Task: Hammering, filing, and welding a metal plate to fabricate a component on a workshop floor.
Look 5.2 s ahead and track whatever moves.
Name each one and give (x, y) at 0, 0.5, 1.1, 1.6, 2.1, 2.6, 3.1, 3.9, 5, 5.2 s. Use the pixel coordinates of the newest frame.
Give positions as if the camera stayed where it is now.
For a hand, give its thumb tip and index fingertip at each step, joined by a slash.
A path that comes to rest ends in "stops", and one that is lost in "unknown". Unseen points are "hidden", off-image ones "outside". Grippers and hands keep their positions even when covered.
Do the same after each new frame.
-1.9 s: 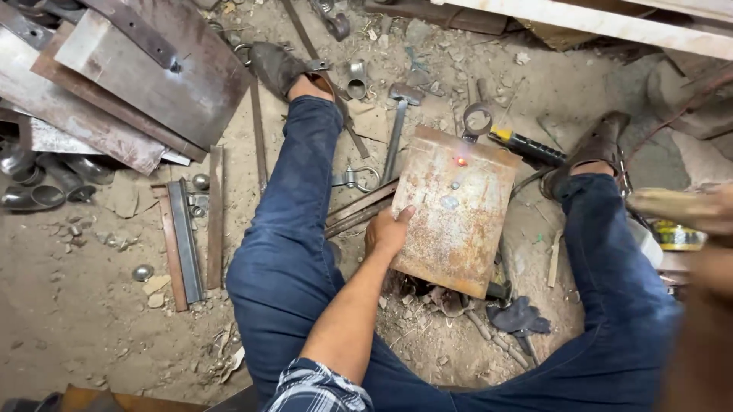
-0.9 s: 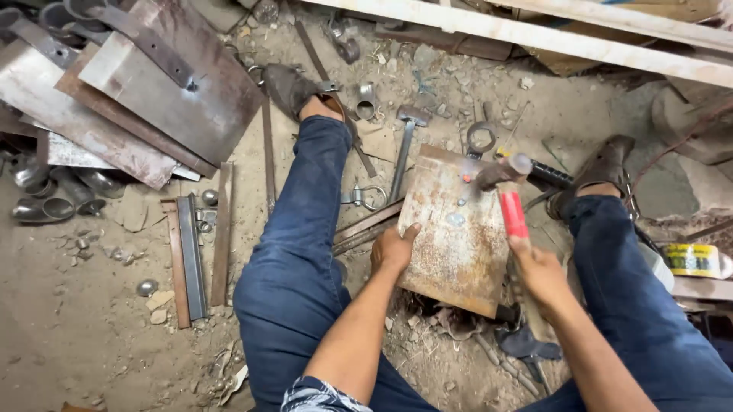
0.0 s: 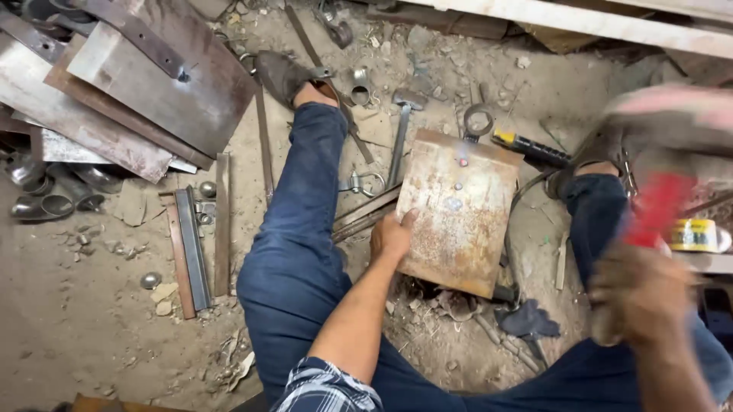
rusty metal plate with ring socket: (455, 211) (452, 235) (453, 222) (456, 218) (453, 219) (449, 226) (454, 221) stops
hammer with red-banded wooden handle: (651, 220) (520, 251) (514, 214) (696, 229) (650, 204) (498, 208) (605, 188) (502, 196) (609, 201) (666, 214)
left hand: (415, 208)/(403, 214) (414, 223)/(401, 226) (416, 219)/(405, 227) (415, 217)/(404, 223) (415, 214)/(405, 221) (412, 219)/(401, 226) (412, 217)/(403, 222) (409, 218)/(397, 232) (410, 216)/(402, 232) (412, 213)/(405, 229)
right hand: (605, 241)/(590, 252) (529, 260)/(534, 270) (503, 241)/(509, 248) (698, 214)/(674, 231) (637, 226)/(601, 248) (496, 234)/(509, 238) (554, 212)/(557, 213) (524, 215)/(528, 236) (591, 228)/(571, 245) (619, 238)/(582, 225)

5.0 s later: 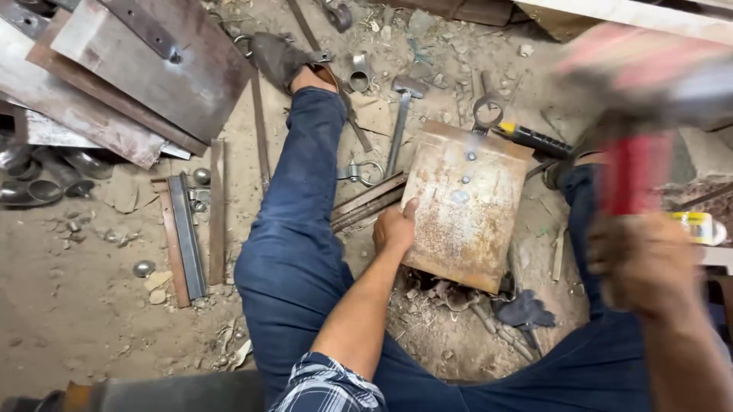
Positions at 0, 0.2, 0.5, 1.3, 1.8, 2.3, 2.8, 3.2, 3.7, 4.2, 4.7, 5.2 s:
rusty metal plate with ring socket: (463, 205) (463, 205) (454, 191) (469, 208) (468, 205) (459, 192) (457, 196) (460, 204) (455, 198) stops
hammer with red-banded wooden handle: (634, 189) (706, 206) (523, 177) (564, 199) (722, 239) (581, 197) (591, 211) (720, 217) (595, 218) (563, 235) (586, 245) (586, 245)
right hand: (613, 218)/(589, 235) (645, 230)/(602, 214) (539, 199)/(528, 226) (551, 207)/(539, 241) (656, 234)/(651, 242) (560, 218)/(547, 237) (574, 235)/(559, 251) (560, 226)/(561, 229) (557, 235)/(554, 255) (531, 253)/(548, 254) (496, 221)/(496, 217) (499, 215)/(497, 210)

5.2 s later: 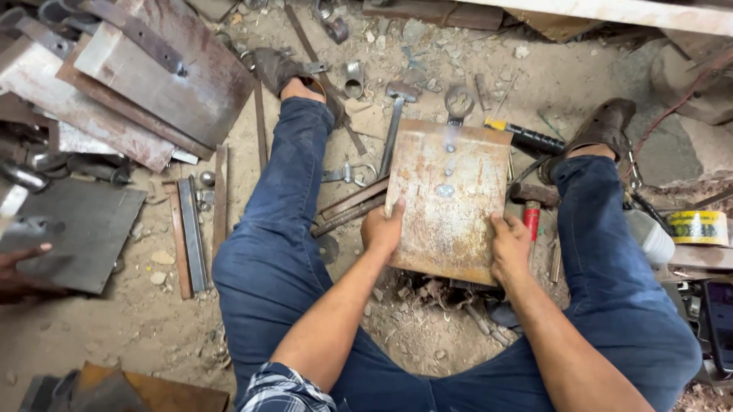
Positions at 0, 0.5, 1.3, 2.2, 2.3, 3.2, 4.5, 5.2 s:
rusty metal plate with ring socket: (448, 200) (449, 202) (482, 181) (474, 206) (474, 213) (471, 200) (431, 207) (443, 249)
left hand: (402, 201)/(399, 213) (408, 209)/(401, 222) (408, 187)/(407, 203) (412, 203)/(417, 206) (410, 201)/(417, 212) (427, 229)/(430, 216) (416, 213)/(426, 212) (432, 238)/(444, 209)
right hand: (493, 216)/(491, 211) (489, 220)/(488, 216) (525, 218)/(527, 213) (537, 224)/(531, 218) (535, 233)/(529, 232) (515, 212)/(510, 214) (444, 254)/(453, 210) (418, 336)/(452, 301)

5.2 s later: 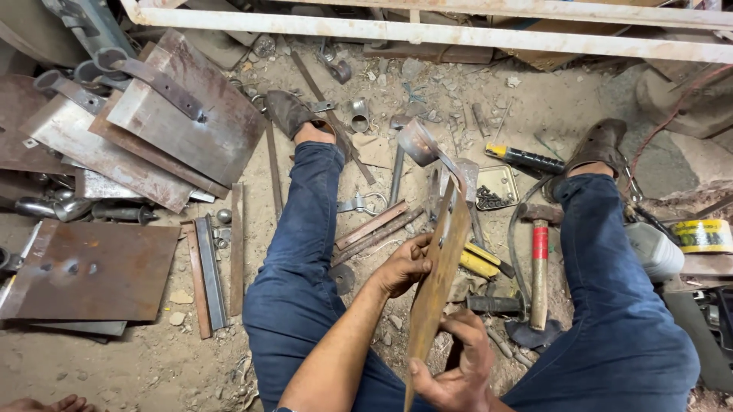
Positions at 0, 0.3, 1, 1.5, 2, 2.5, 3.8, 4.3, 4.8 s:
rusty metal plate with ring socket: (439, 275) (454, 253) (468, 247) (455, 238) (452, 236) (430, 220) (216, 284) (258, 258) (407, 187)
left hand: (429, 266)/(443, 239) (424, 243)/(409, 214) (422, 247)/(418, 233) (409, 238)/(411, 230) (407, 237)/(410, 233) (371, 223)/(383, 226) (161, 344)/(172, 326) (213, 304)/(223, 288) (363, 199)/(369, 196)
right hand: (414, 356)/(445, 321) (486, 304)/(494, 278) (543, 252)/(529, 248) (537, 244)/(514, 240) (534, 243)/(509, 236) (567, 234)/(526, 226) (573, 243)/(545, 239) (573, 248)/(544, 242) (565, 259)/(553, 255)

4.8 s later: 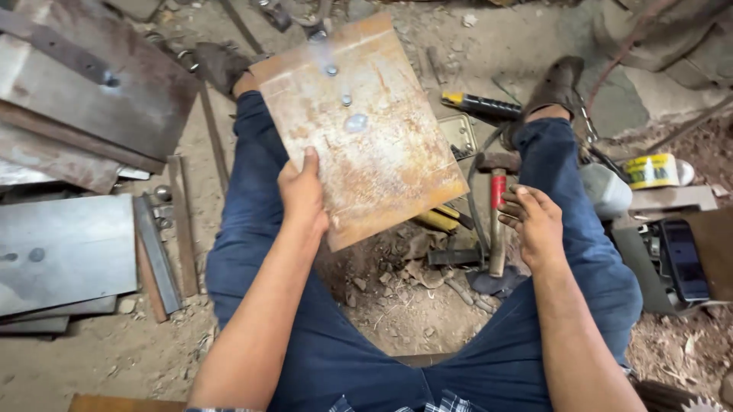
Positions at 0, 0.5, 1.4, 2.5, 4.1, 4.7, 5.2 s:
rusty metal plate with ring socket: (359, 132) (318, 127) (200, 134) (370, 161) (403, 175) (396, 179) (398, 180)
wire brush: hidden hidden hidden hidden (642, 162) (458, 129) (444, 130)
left hand: (311, 151)/(319, 146) (273, 151)/(285, 150) (157, 184)/(172, 170) (323, 160)/(332, 169) (360, 169)/(362, 173) (364, 177)/(360, 175) (363, 178)/(352, 177)
right hand: (525, 191)/(514, 188) (526, 189)/(519, 188) (473, 217)/(472, 212) (649, 302)/(647, 299) (642, 200)/(645, 174) (469, 143)/(451, 127) (457, 143)/(445, 124)

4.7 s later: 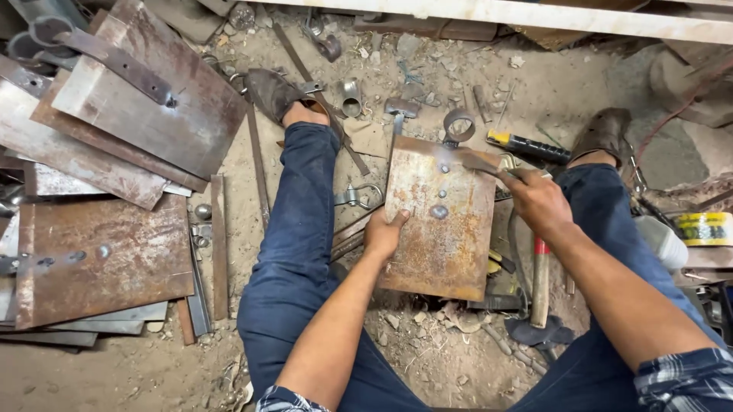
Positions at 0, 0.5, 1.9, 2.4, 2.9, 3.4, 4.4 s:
wire brush: (504, 176) (491, 177) (457, 183) (455, 191) (446, 200) (472, 218) (476, 193)
right hand: (514, 190)/(497, 174) (502, 190)/(493, 171) (458, 201)/(454, 188) (459, 208)/(456, 192) (451, 216)/(443, 190) (480, 232)/(467, 204) (468, 203)/(464, 183)

